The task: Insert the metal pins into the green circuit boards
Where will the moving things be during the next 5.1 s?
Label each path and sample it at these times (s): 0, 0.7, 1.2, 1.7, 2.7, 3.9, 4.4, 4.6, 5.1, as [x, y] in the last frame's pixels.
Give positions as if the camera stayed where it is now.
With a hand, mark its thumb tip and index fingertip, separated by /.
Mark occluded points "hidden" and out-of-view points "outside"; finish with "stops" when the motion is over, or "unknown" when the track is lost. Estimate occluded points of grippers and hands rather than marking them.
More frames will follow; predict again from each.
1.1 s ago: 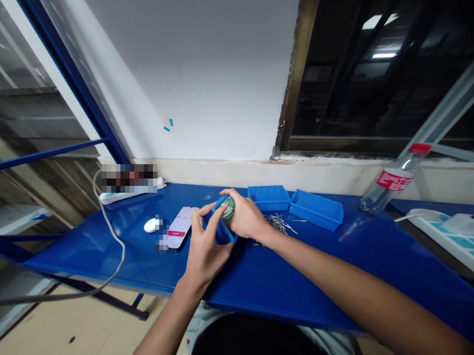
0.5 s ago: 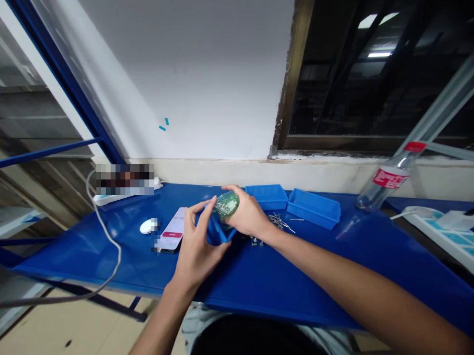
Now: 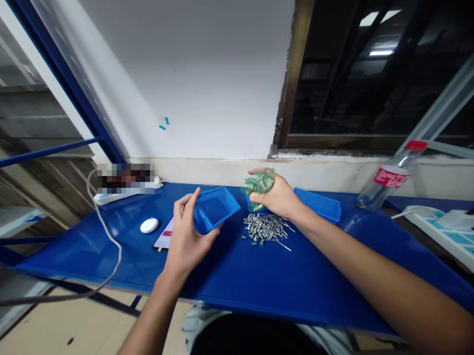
blue plastic bin: [216, 209] [225, 204] [227, 205] [220, 207] stops
bunch of green circuit boards: [258, 185] [288, 210] [291, 209] [283, 204] [283, 216] [277, 227] [278, 233] stops
left hand: [216, 223]/[200, 188] [225, 213]/[212, 194] [225, 217]/[216, 195] [296, 220]/[301, 195] [263, 221]/[275, 209] [246, 218]/[264, 204] [265, 183]/[275, 178] [262, 181]/[265, 176] [273, 209]/[271, 196]
right hand: [250, 197]/[249, 177] [286, 219]/[279, 203] [290, 218]/[283, 203] [282, 215]/[274, 202] [284, 221]/[276, 204] [267, 240]/[255, 224] [256, 232]/[250, 218] [267, 208]/[264, 194] [274, 212]/[276, 192]

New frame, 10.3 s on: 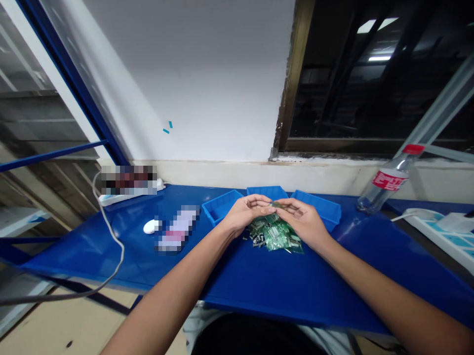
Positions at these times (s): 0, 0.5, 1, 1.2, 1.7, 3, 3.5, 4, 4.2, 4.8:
small green circuit board: [274, 204] [275, 202] [276, 203] [277, 204] [259, 191] [234, 200] [233, 202] stops
left hand: [275, 211]/[271, 203] [274, 206]/[272, 202] [275, 206]/[270, 200] [275, 207]/[270, 198] [256, 192]/[253, 187] [230, 194]/[232, 194] [255, 202]/[259, 198] [265, 211]/[268, 208] [265, 212]/[268, 208] [273, 218]/[275, 202]
right hand: [277, 211]/[276, 205] [279, 208]/[279, 203] [276, 211]/[278, 204] [276, 212]/[278, 205] [283, 203]/[279, 198] [267, 229]/[260, 218] [259, 236]/[255, 223] [270, 222]/[264, 217] [272, 221]/[265, 217] [278, 211]/[272, 207]

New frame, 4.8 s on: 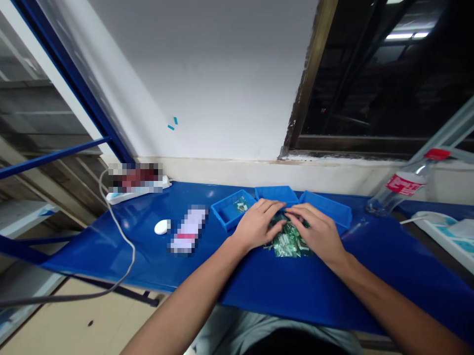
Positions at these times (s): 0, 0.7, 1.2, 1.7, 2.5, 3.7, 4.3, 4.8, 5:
small green circuit board: hidden [280, 210] [290, 211] [296, 208] [291, 208] [287, 207] [284, 207] [285, 210] [278, 207]
left hand: [286, 224]/[288, 207] [285, 216]/[281, 209] [288, 215]/[283, 212] [287, 223]/[291, 207] [285, 214]/[285, 206] [289, 221]/[290, 207] [281, 212]/[282, 206] [276, 209]/[284, 207] [274, 206]/[275, 199]
right hand: [291, 217]/[285, 212] [288, 218]/[288, 212] [288, 219]/[288, 211] [289, 215]/[293, 206] [292, 211]/[293, 208] [293, 212]/[291, 206] [291, 214]/[292, 205] [299, 212]/[293, 213] [296, 214]/[288, 213]

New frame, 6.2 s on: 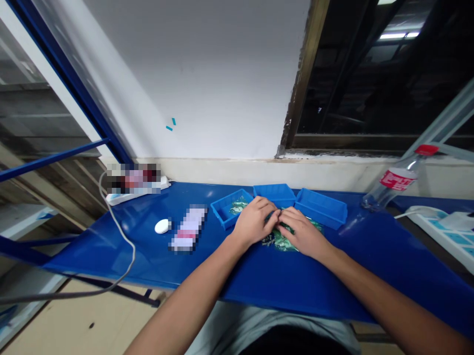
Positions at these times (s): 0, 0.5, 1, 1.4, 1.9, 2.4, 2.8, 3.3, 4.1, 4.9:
small green circuit board: hidden [287, 213] [282, 208] [276, 210] [279, 208] [277, 209] [279, 207] [279, 206] [280, 207] hidden
left hand: [279, 213]/[281, 215] [288, 221]/[286, 209] [281, 213]/[276, 200] [286, 220]/[283, 210] [281, 213]/[279, 207] [288, 220]/[287, 204] [281, 213]/[282, 203] [288, 218]/[287, 205] [282, 213]/[280, 204] [243, 202]/[246, 202]
right hand: [278, 226]/[274, 228] [293, 207]/[293, 204] [286, 213]/[287, 207] [285, 213]/[283, 211] [284, 214]/[285, 205] [281, 219]/[283, 209] [286, 212]/[285, 205] [285, 216]/[285, 209] [288, 210]/[289, 205] [281, 219]/[277, 217]

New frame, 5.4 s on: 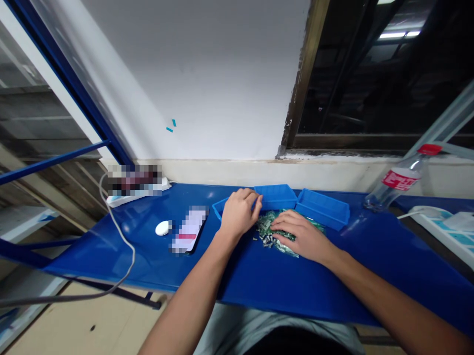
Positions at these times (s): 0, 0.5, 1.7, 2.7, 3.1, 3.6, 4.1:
left hand: [263, 201]/[260, 202] [281, 215]/[281, 216] [286, 217]/[284, 205] [282, 211]/[285, 208] [284, 210]/[279, 202] [288, 219]/[288, 201] [284, 215]/[282, 206]
right hand: [275, 236]/[269, 232] [277, 228]/[270, 227] [288, 216]/[290, 209] [290, 210]/[286, 205] [294, 208]/[296, 206] [288, 219]/[285, 206] [287, 216]/[288, 209]

